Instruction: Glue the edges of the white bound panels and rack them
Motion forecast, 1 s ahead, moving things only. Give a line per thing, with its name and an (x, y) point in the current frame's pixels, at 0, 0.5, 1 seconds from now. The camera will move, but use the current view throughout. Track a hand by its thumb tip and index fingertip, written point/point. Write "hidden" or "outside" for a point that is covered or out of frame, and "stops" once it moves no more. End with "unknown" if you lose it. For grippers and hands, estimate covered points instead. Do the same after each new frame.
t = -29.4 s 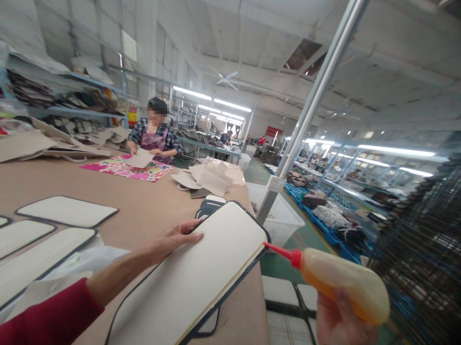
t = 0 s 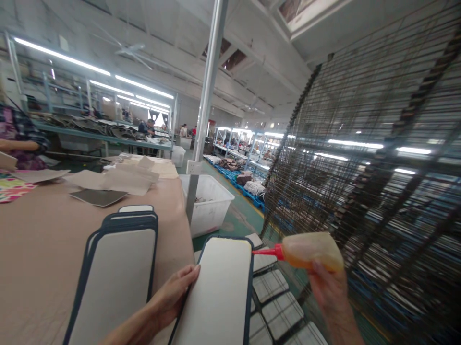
glue squeeze bottle with red nozzle: (310, 252) (305, 249) (300, 255)
right hand: (311, 255)/(317, 248) (306, 253)/(312, 248) (302, 260)/(308, 253)

